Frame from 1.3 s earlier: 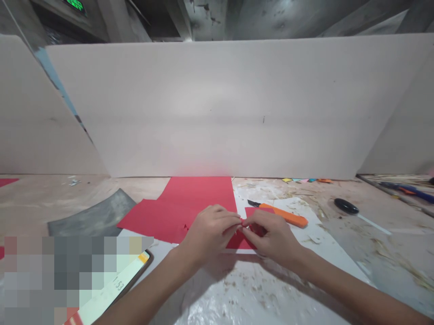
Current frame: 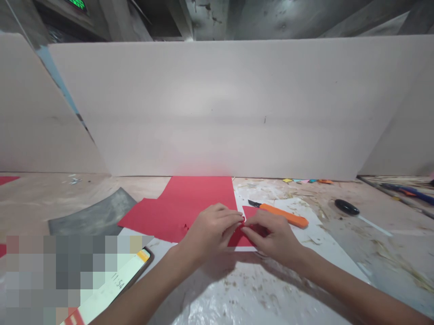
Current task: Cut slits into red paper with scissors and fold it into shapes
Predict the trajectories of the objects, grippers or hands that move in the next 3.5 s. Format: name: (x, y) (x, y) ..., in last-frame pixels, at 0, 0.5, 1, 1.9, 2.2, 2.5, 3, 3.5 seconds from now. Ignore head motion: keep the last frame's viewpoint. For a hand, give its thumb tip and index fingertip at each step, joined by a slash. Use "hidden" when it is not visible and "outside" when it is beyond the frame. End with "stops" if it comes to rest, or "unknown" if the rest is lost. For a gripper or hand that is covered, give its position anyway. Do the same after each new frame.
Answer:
right hand: (245, 227)/(245, 232) (245, 226)/(245, 231) (245, 225)/(243, 230) (245, 228)/(244, 231) (244, 229)/(243, 232) (246, 227)/(246, 234) (245, 227)/(247, 230) (254, 208)/(258, 193)

